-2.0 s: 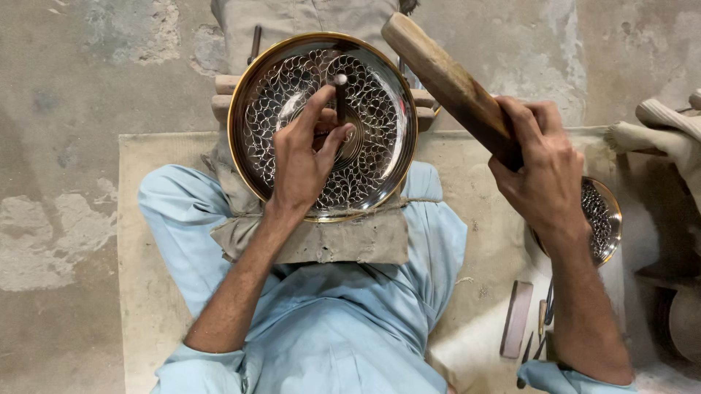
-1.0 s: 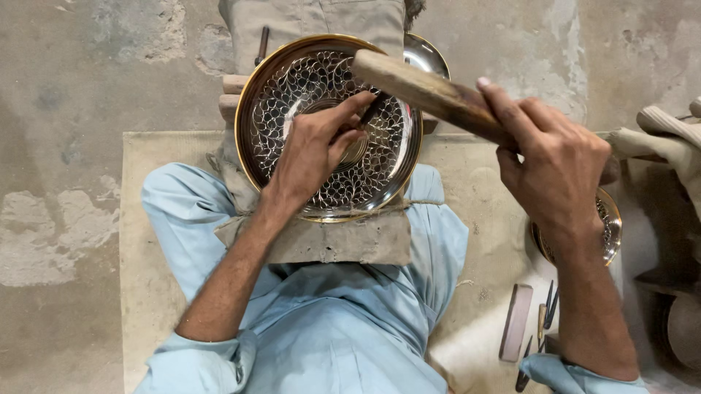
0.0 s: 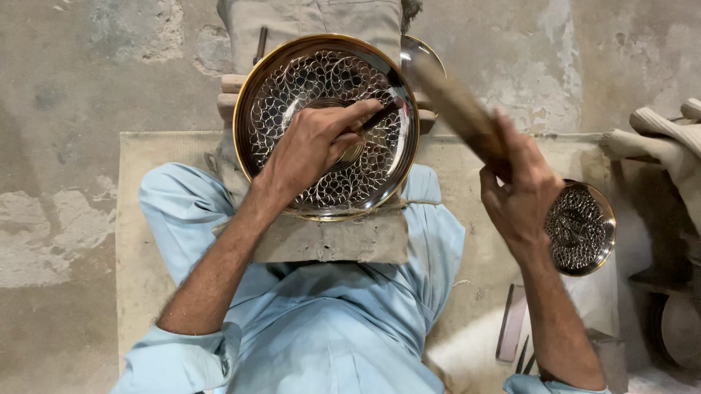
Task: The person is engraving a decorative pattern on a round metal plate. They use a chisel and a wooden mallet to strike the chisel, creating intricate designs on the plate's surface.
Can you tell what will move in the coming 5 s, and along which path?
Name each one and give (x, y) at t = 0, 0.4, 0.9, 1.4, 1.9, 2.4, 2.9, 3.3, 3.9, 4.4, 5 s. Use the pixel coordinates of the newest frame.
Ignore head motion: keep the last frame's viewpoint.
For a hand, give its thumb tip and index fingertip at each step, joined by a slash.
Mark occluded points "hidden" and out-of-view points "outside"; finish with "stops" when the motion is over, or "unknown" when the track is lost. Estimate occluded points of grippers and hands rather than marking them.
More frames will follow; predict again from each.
long wooden mallet stick: (476, 127) (493, 121) (531, 78) (526, 83) (524, 77) (503, 68) (460, 60) (466, 101) (449, 109) (470, 107) (469, 108)
dark metal chisel: (378, 117) (369, 105) (375, 105) (375, 110) (373, 108) (357, 102) (323, 112) (318, 132) (328, 121) (371, 105) (368, 109)
left hand: (359, 138)/(378, 103) (359, 124)/(373, 91) (360, 128)/(378, 89) (360, 130)/(380, 91) (357, 129)/(375, 89) (351, 124)/(354, 88) (339, 133)/(317, 99) (335, 134)/(313, 122) (343, 135)/(319, 105) (354, 127)/(370, 94) (353, 126)/(371, 92)
right hand: (495, 161)/(503, 116) (490, 167)/(520, 114) (502, 151)/(541, 102) (492, 144)/(529, 91) (495, 137)/(530, 88) (493, 121)/(522, 59) (483, 89)/(457, 37) (459, 85)/(392, 66) (473, 117)/(438, 71) (496, 157)/(495, 95) (501, 142)/(503, 94)

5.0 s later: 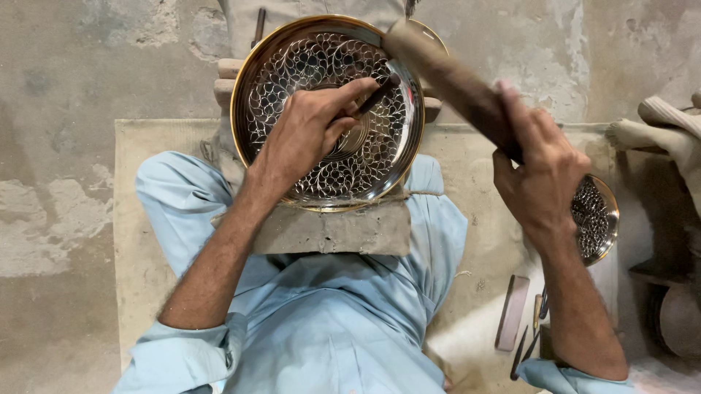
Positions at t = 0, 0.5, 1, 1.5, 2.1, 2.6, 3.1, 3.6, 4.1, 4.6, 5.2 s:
long wooden mallet stick: (476, 102) (489, 91) (508, 73) (491, 93) (462, 84) (445, 87) (469, 101) (425, 69) (462, 79) (478, 118) (475, 122)
dark metal chisel: (373, 100) (369, 101) (360, 95) (350, 97) (331, 106) (318, 117) (319, 131) (315, 120) (332, 107) (370, 112) (374, 107)
left hand: (357, 117)/(377, 82) (355, 121)/(371, 78) (352, 116)/(359, 76) (348, 117)/(349, 80) (340, 125)/(323, 89) (336, 133)/(312, 103) (335, 131)/(311, 126) (336, 129)/(308, 105) (346, 127)/(325, 89) (362, 129)/(378, 91) (358, 126)/(378, 91)
right hand: (507, 137)/(512, 88) (506, 136)/(518, 78) (506, 120)/(532, 56) (505, 112)/(476, 72) (491, 98)/(461, 49) (461, 88)/(414, 50) (475, 91)/(400, 74) (470, 87)/(424, 47) (489, 94)/(464, 47) (508, 144)/(495, 103) (500, 168)/(509, 115)

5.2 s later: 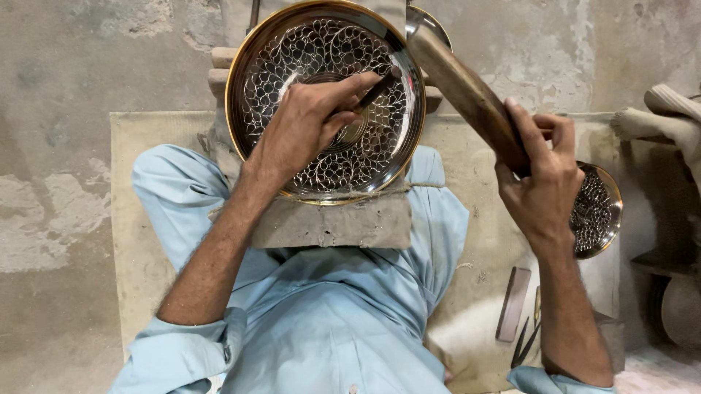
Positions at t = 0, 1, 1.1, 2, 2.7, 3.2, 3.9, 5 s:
long wooden mallet stick: (479, 109) (581, 175) (569, 196) (511, 124) (497, 85) (515, 68) (472, 102) (476, 105)
dark metal chisel: (372, 94) (332, 52) (343, 53) (394, 96) (382, 74) (372, 70) (378, 76) (393, 83)
left hand: (356, 115)/(376, 78) (340, 90)/(325, 25) (346, 90)/(338, 27) (363, 110)/(405, 82) (356, 102)/(383, 55) (358, 92)/(378, 55) (361, 102)/(384, 57) (366, 102)/(400, 58)
right hand: (505, 158)/(515, 102) (473, 198)/(509, 175) (430, 211)/(455, 199) (452, 168)/(471, 167) (475, 142)/(499, 121) (486, 130)/(508, 108) (490, 139)/(514, 116) (492, 154)/(516, 119)

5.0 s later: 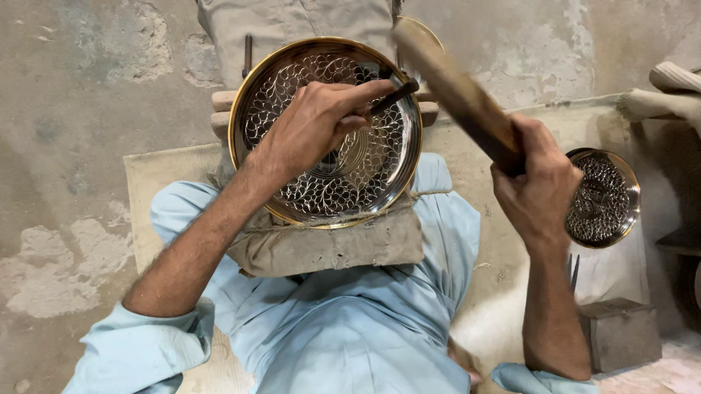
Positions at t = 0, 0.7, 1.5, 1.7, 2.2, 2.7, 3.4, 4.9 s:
long wooden mallet stick: (473, 109) (453, 144) (512, 194) (492, 190) (485, 154) (488, 94) (486, 86) (477, 103)
dark metal chisel: (388, 102) (398, 129) (400, 149) (399, 149) (382, 90) (378, 87) (382, 93) (386, 99)
left hand: (365, 122)/(391, 78) (377, 133)/(413, 111) (367, 131)/(410, 135) (361, 127)/(416, 135) (366, 114)/(386, 74) (363, 114)/(379, 73) (369, 119)/(385, 75) (370, 124)/(388, 82)
right hand: (495, 155)/(514, 119) (457, 192)/(476, 171) (447, 188)/(457, 194) (447, 190)/(468, 182) (451, 189)/(469, 179) (481, 152)/(515, 110) (504, 125)/(515, 71) (503, 147)/(513, 103)

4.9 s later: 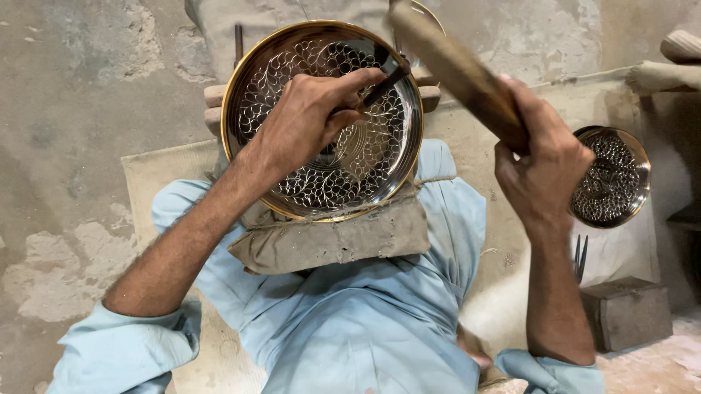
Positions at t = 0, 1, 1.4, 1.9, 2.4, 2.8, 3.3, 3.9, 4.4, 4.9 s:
long wooden mallet stick: (476, 90) (544, 138) (471, 165) (510, 227) (483, 156) (450, 169) (467, 155) (457, 121) (498, 68) (472, 87)
dark metal chisel: (380, 90) (401, 118) (401, 140) (401, 162) (408, 135) (403, 149) (403, 132) (388, 105) (358, 87) (345, 84)
left hand: (365, 116)/(381, 71) (370, 130)/(404, 106) (367, 133)/(407, 128) (368, 136)/(414, 144) (372, 128)/(416, 122) (372, 130)/(418, 132) (371, 126)/(410, 119) (348, 115)/(389, 85) (345, 109)/(356, 69) (346, 104)/(340, 68)
right hand: (505, 135)/(514, 89) (468, 169)/(482, 152) (454, 182)/(460, 179) (455, 178)/(479, 179) (454, 180)/(470, 172) (446, 182)/(461, 171) (452, 176)/(467, 164) (477, 151)/(493, 116) (500, 111)/(496, 54) (514, 108)/(494, 43)

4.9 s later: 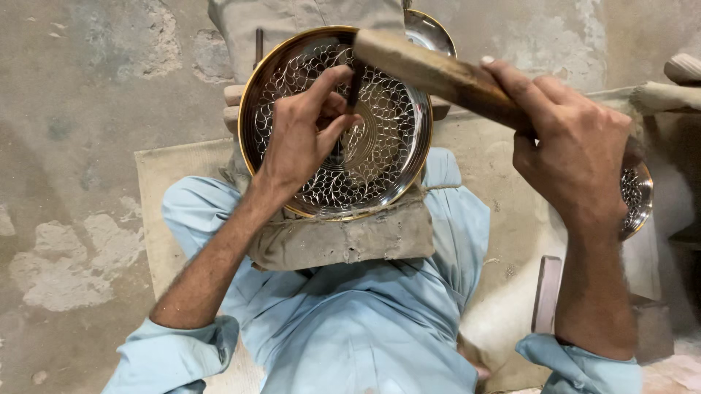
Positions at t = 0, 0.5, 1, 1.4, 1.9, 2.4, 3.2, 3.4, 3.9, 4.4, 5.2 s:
long wooden mallet stick: (480, 94) (522, 77) (530, 88) (496, 117) (524, 135) (532, 132) (472, 100) (495, 74) (466, 119) (527, 105) (454, 176)
dark metal chisel: (355, 88) (384, 86) (385, 89) (384, 96) (401, 121) (399, 119) (365, 94) (357, 90) (373, 100) (384, 106) (401, 151)
left hand: (355, 107)/(351, 71) (368, 115)/(385, 70) (372, 118)/(390, 75) (367, 120)/(385, 82) (367, 132)/(408, 112) (372, 125)/(403, 103) (353, 114)/(363, 77) (352, 113)/(356, 77) (358, 122)/(375, 82) (366, 126)/(388, 91) (368, 135)/(413, 138)
right hand: (520, 116)/(504, 52) (509, 127)/(543, 67) (508, 133)/(530, 91) (485, 172)/(510, 124) (465, 177)/(503, 142) (475, 170)/(492, 143) (500, 125)/(505, 79) (508, 127)/(502, 73) (501, 156)/(509, 110) (480, 170)/(501, 141) (455, 196)/(472, 188)

